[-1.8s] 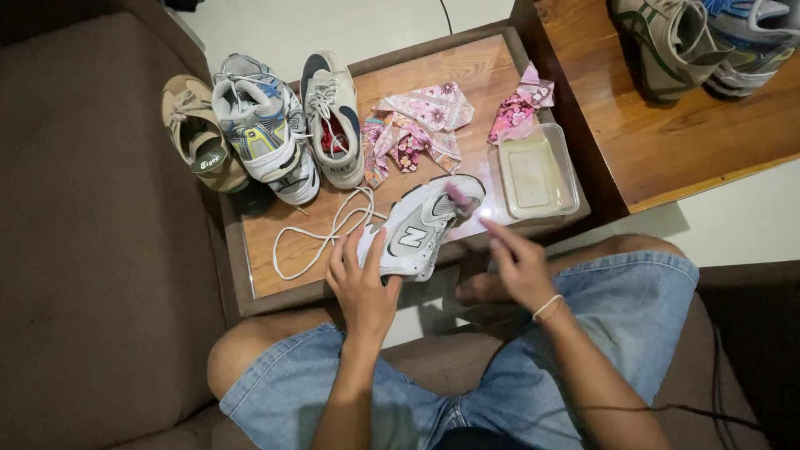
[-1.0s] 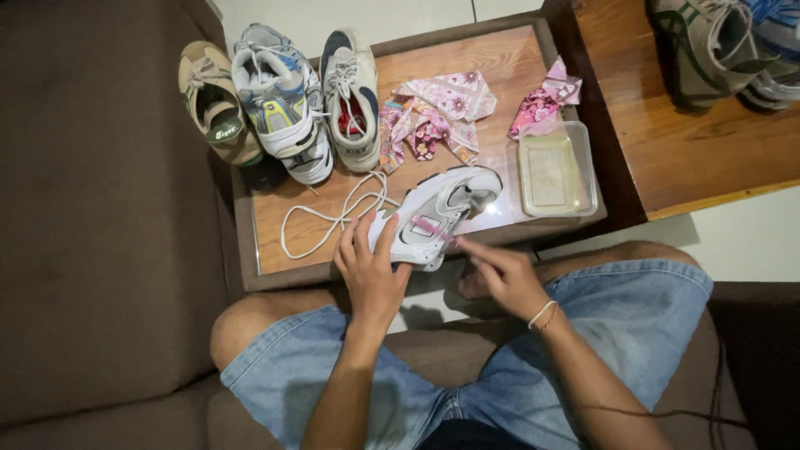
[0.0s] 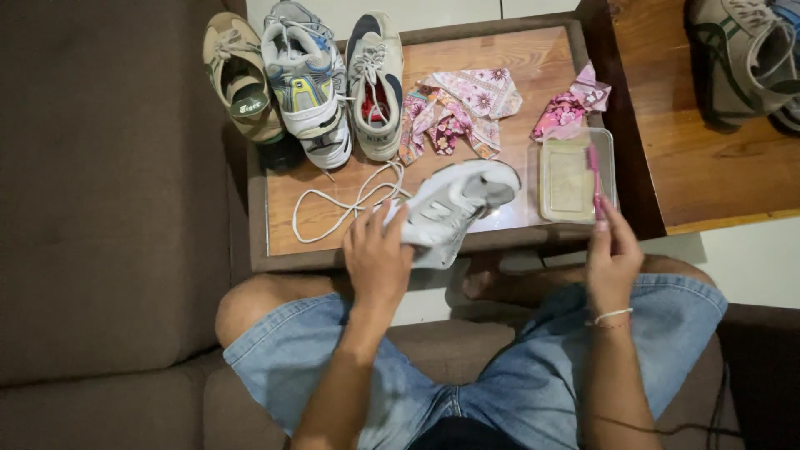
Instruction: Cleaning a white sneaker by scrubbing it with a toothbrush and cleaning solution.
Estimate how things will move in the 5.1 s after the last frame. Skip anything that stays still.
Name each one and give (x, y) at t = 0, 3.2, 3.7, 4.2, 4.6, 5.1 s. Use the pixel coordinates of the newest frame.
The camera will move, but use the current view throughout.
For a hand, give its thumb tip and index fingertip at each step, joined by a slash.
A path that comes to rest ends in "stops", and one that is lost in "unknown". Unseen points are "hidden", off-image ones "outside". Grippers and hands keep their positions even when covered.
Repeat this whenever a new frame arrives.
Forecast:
white and grey New Balance sneaker: (448, 210) (420, 210) (420, 210) (420, 210) (427, 204) (428, 208)
pink toothbrush: (596, 190) (583, 193) (580, 193) (583, 196) (526, 202) (500, 198)
right hand: (598, 223)/(599, 197) (592, 223)/(591, 202) (587, 219)/(586, 198) (585, 227)/(588, 206) (536, 235)/(535, 211) (514, 229)/(509, 203)

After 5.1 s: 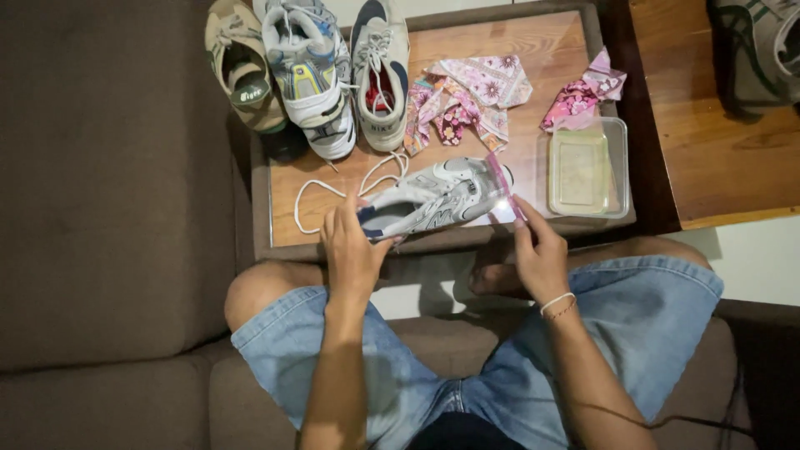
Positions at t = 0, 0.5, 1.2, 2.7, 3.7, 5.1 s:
white and grey New Balance sneaker: (432, 200) (430, 187) (430, 187) (447, 184) stops
pink toothbrush: (506, 190) (584, 188) (584, 182) (485, 189) (591, 188) (588, 180)
left hand: (397, 242)/(365, 199) (413, 236)/(387, 205) (385, 206)/(377, 199) (396, 229)/(392, 187) (413, 218)/(406, 182) (416, 209)/(407, 184)
right hand: (519, 222)/(515, 195) (587, 217)/(594, 192) (583, 217)/(589, 187) (501, 231)/(488, 208) (595, 217)/(599, 191) (590, 214)/(594, 186)

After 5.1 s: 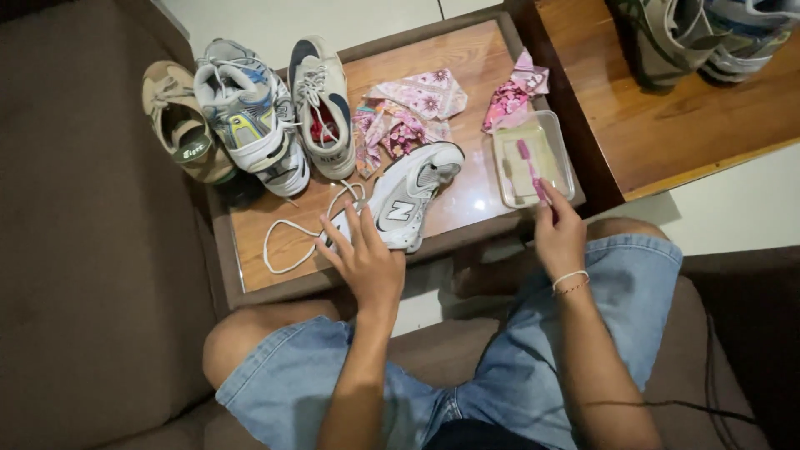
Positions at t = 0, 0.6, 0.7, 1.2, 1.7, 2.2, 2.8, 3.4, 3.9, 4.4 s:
pink toothbrush: (534, 175) (444, 201) (443, 208) (441, 204) (529, 182) (534, 176) (397, 253) (407, 247) (441, 204) (426, 232)
left hand: (378, 231)/(363, 209) (380, 227)/(359, 208) (379, 228)/(357, 208) (383, 227)/(352, 210) (387, 232)/(356, 212) (391, 233)/(358, 211) (380, 265)/(320, 242) (373, 275)/(313, 245) stops
right hand: (542, 206)/(540, 179) (466, 229)/(451, 208) (460, 239)/(444, 223) (466, 234)/(447, 215) (535, 211)/(531, 186) (540, 208)/(538, 182) (439, 266)/(416, 253) (449, 266)/(424, 249) (468, 243)/(448, 224) (462, 250)/(445, 236)

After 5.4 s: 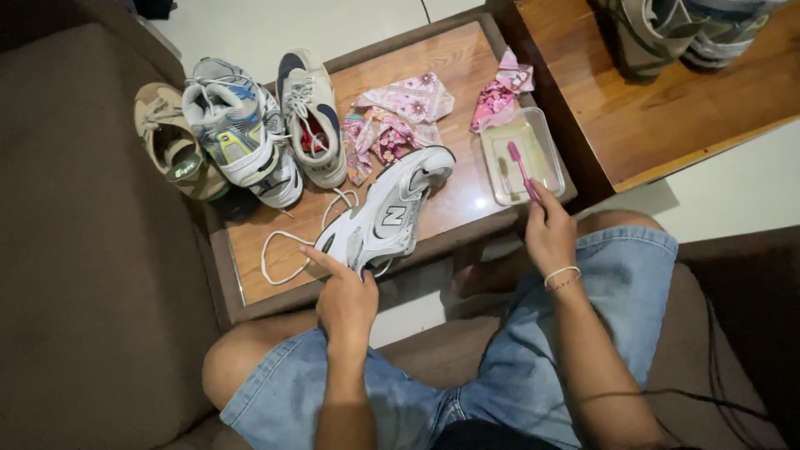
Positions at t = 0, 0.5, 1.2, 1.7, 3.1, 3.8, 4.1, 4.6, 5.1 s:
pink toothbrush: (525, 176) (476, 183) (430, 201) (438, 216) (412, 238) (407, 233) (419, 223) (530, 173) (421, 213)
left hand: (364, 276)/(303, 249) (364, 274)/(302, 249) (361, 276)/(300, 251) (362, 277)/(301, 250) (363, 274)/(302, 249) (360, 275)/(296, 251) (369, 272)/(320, 255) (366, 274)/(306, 250) (362, 275)/(299, 251)
right hand: (534, 205)/(529, 181) (496, 219)/(482, 195) (454, 239)/(437, 225) (468, 241)/(453, 226) (439, 250)/(425, 238) (437, 258)/(413, 239) (454, 247)/(434, 232) (534, 206)/(532, 180) (443, 248)/(425, 231)

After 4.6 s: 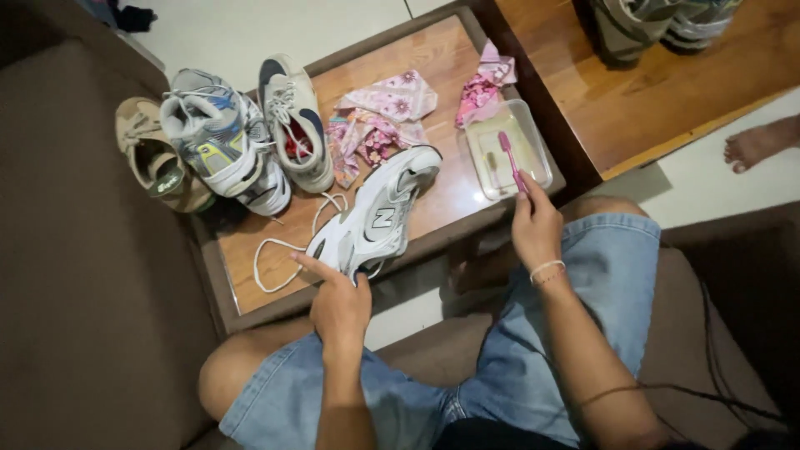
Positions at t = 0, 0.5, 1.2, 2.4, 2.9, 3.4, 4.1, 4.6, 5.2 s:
pink toothbrush: (515, 167) (408, 214) (492, 165) (413, 223) (413, 232) (509, 176) (399, 246) (506, 165) (504, 167)
left hand: (357, 279)/(294, 258) (352, 281)/(287, 261) (358, 283)/(296, 264) (356, 283)/(290, 262) (356, 283)/(292, 261) (355, 282)/(291, 260) (356, 282)/(295, 258) (358, 276)/(296, 255) (325, 259)/(314, 235)
right hand: (520, 200)/(517, 174) (433, 248)/(413, 232) (504, 201)/(496, 175) (436, 253)/(415, 239) (449, 250)/(432, 242) (519, 200)/(515, 178) (440, 256)/(425, 246) (510, 201)/(505, 179) (518, 202)/(512, 174)

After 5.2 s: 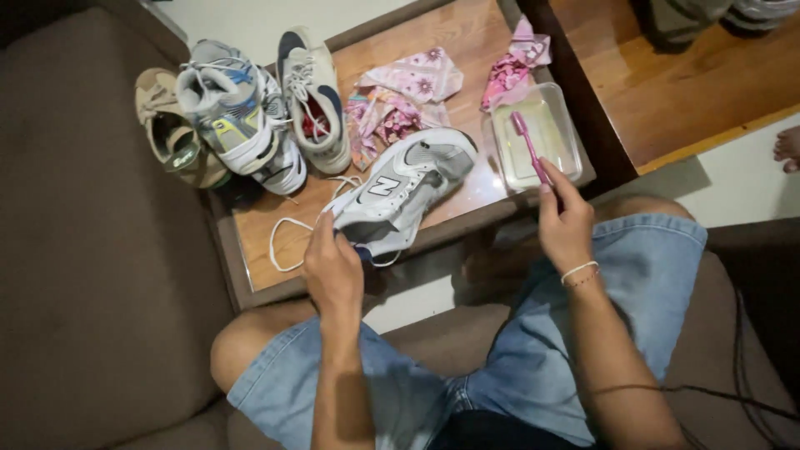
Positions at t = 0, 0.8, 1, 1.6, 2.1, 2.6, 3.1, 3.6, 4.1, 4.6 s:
white and grey New Balance sneaker: (400, 193) (384, 191) (409, 205) stops
pink toothbrush: (532, 150) (533, 153) (421, 224) (464, 197) (492, 179) (490, 183) (463, 212) (548, 158) (457, 192) (429, 220)
left hand: (340, 237)/(329, 212) (371, 226)/(355, 240) (345, 216)/(345, 243) (348, 211)/(348, 244) (341, 212)/(345, 244) stops
right hand: (544, 188)/(541, 159) (541, 191)/(536, 164) (464, 247)/(445, 226) (498, 230)/(478, 208) (515, 218)/(494, 197) (517, 215)/(498, 192) (507, 226)/(489, 211) (557, 190)/(554, 166) (484, 229)/(464, 206) (471, 243)/(449, 225)

